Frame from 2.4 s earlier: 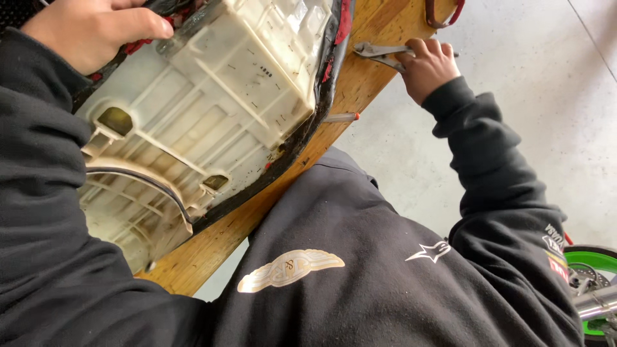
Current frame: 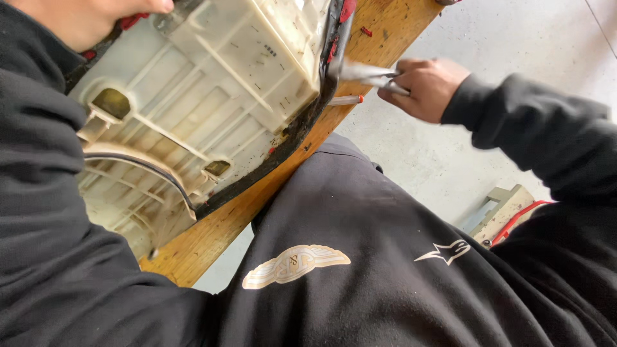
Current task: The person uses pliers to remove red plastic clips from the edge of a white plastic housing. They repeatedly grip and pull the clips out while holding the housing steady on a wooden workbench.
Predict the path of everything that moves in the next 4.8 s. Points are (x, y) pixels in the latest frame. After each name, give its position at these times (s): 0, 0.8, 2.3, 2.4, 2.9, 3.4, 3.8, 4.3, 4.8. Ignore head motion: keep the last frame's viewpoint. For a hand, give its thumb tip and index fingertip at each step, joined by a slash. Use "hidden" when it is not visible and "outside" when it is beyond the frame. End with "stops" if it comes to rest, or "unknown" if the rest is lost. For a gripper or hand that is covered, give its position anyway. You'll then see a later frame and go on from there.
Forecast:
metal slip-joint pliers: (371, 76) (383, 25) (375, 29) stops
small clear-handled screwdriver with red cap: (341, 100) (341, 100) (372, 64) (373, 63) (362, 66) (362, 75) (361, 77) (338, 90) (339, 84)
right hand: (381, 93)/(402, 91) (396, 41)/(409, 37) (382, 70)/(368, 55) (381, 69)/(365, 56) (378, 75)/(357, 64) (360, 79)/(351, 67) (360, 87)/(360, 70) (336, 97)/(332, 87) (380, 55)/(386, 40)

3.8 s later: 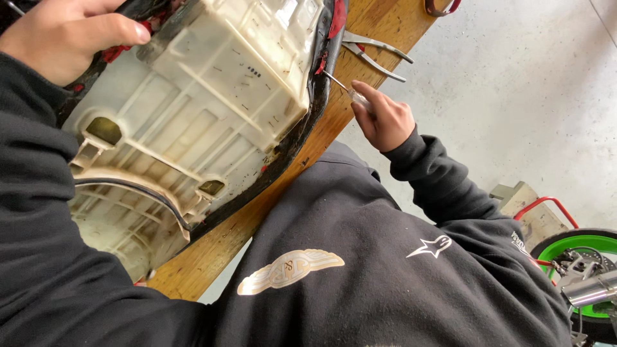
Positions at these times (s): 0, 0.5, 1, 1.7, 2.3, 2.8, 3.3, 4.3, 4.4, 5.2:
metal slip-joint pliers: (365, 48) (365, 48) (365, 48) (401, 44) (365, 49) (362, 53) (359, 58) (351, 90) (351, 88) (382, 38)
small clear-handled screwdriver with red cap: (355, 95) (335, 108) (337, 102) stops
left hand: (142, 28)/(135, 35) (140, 26)/(143, 29) (138, 25)/(149, 29) (148, 31)/(138, 42) (144, 28)/(141, 42) (145, 32)/(152, 41) (146, 29)/(116, 42) (151, 33)/(107, 52) (147, 30)/(108, 54) unknown
right hand: (356, 105)/(355, 88) (335, 115)/(331, 105) (379, 70)/(385, 55) (397, 71)/(403, 89) (412, 28)/(398, 23) (414, 27)/(385, 20) (411, 37)/(391, 37) (355, 113)/(362, 125) (354, 112)/(361, 129) (401, 56)/(396, 40)

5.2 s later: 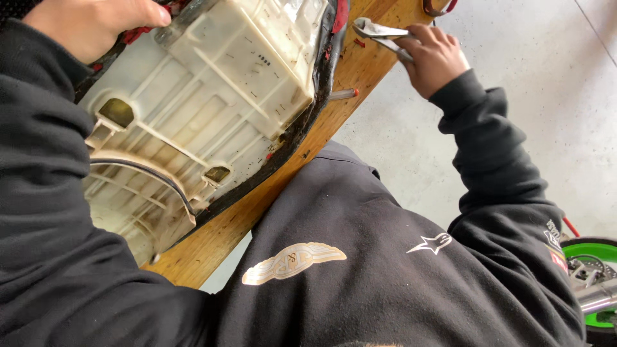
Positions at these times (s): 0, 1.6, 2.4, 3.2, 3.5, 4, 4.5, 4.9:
metal slip-joint pliers: (384, 36) (384, 37) (371, 35) stops
small clear-handled screwdriver with red cap: (339, 94) (339, 94) (335, 99) (355, 67) (353, 69) (358, 70) (360, 76) (359, 63)
right hand: (401, 54)/(396, 39) (388, 60)/(394, 65) (333, 106)/(331, 95) (369, 73)/(351, 62) (373, 75)/(349, 61) (363, 80)/(349, 67) (361, 79)/(346, 65) (368, 73)/(351, 60)

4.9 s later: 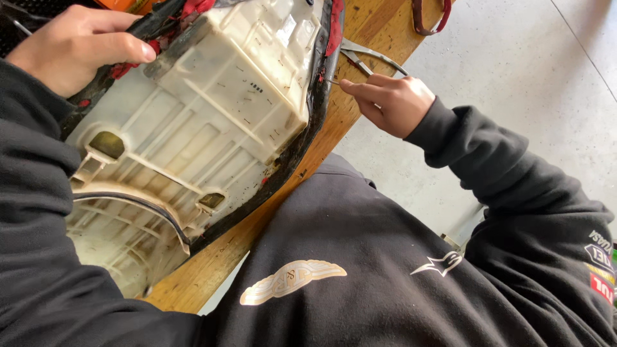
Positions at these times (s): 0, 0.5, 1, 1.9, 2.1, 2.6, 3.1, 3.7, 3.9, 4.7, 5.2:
small clear-handled screwdriver with red cap: (351, 87) (346, 90) (347, 99) (338, 106) (353, 98) (342, 85) (353, 96) (366, 108) (365, 96) (344, 81) (350, 87)
left hand: (151, 50)/(141, 65) (158, 55)/(168, 53) (155, 54)/(105, 50) (153, 49)/(139, 58) (152, 46)/(121, 58) (156, 46)/(143, 64) (161, 53)/(149, 67) (146, 45)/(148, 56) (145, 48)/(133, 59) (150, 52)/(144, 60) (153, 53)/(151, 59)
right hand: (361, 96)/(342, 84) (361, 100)/(341, 83) (351, 104)/(338, 94) (341, 113)/(334, 98) (352, 100)/(338, 89) (357, 89)/(334, 79) (345, 76)/(334, 78) (368, 109)/(365, 103) (364, 99)/(351, 84) (358, 88)/(339, 78) (351, 91)/(338, 77)

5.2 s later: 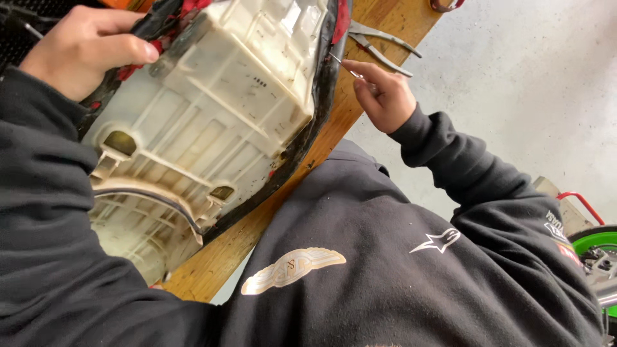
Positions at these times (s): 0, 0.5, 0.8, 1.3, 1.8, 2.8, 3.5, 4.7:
metal slip-joint pliers: (374, 40) (374, 40) (374, 40) (374, 40) (374, 40) (389, 43) (397, 35) (363, 25)
small clear-handled screwdriver with red cap: (359, 76) (358, 58) (362, 69) (354, 79) (342, 126) (336, 118) stops
left hand: (156, 51)/(156, 57) (155, 50)/(132, 64) (155, 49)/(135, 63) (153, 47)/(136, 61) (152, 45)/(134, 60) (148, 46)/(155, 35) (149, 47)/(173, 30) (156, 46)/(148, 60)
right hand: (358, 82)/(345, 66) (371, 64)/(351, 54) (362, 70)/(349, 61) (352, 80)/(344, 66) (337, 123)/(333, 118) (398, 59)/(400, 62) (412, 50)/(411, 36) (404, 12)/(406, 17)

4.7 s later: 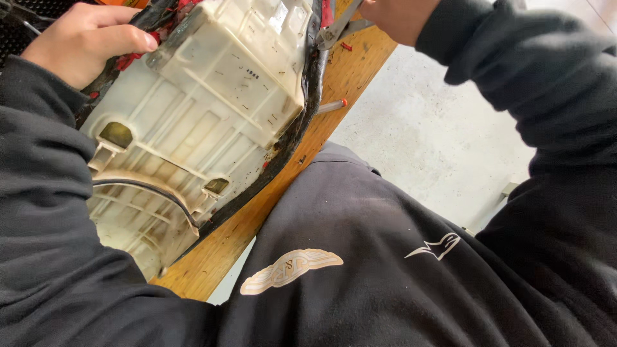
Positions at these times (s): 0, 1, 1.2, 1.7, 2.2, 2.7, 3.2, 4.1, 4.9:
metal slip-joint pliers: (345, 25) (348, 60) (345, 63) (342, 62) (335, 69) (332, 70) (335, 74) (334, 72) (348, 62)
motorcycle seat with white plastic base: (198, 130) (195, 132) (196, 134) (196, 133) (190, 134) (189, 128) (190, 130) (191, 132) (184, 133)
left hand: (151, 40)/(143, 54) (150, 42)/(123, 50) (148, 44)/(150, 50) (143, 41)/(124, 55) (131, 37)/(137, 37) (136, 31)/(115, 47) (135, 34)/(116, 49) (138, 39)/(108, 51) (126, 42)/(123, 56)
right hand: (382, 12)/(385, 17) (358, 74)/(370, 79) (352, 77)/(364, 84) (348, 77)/(356, 84) (338, 85)/(347, 98) (329, 91)/(335, 110) (331, 98)/(344, 113) (334, 104)/(348, 113) (344, 90)/(353, 96)

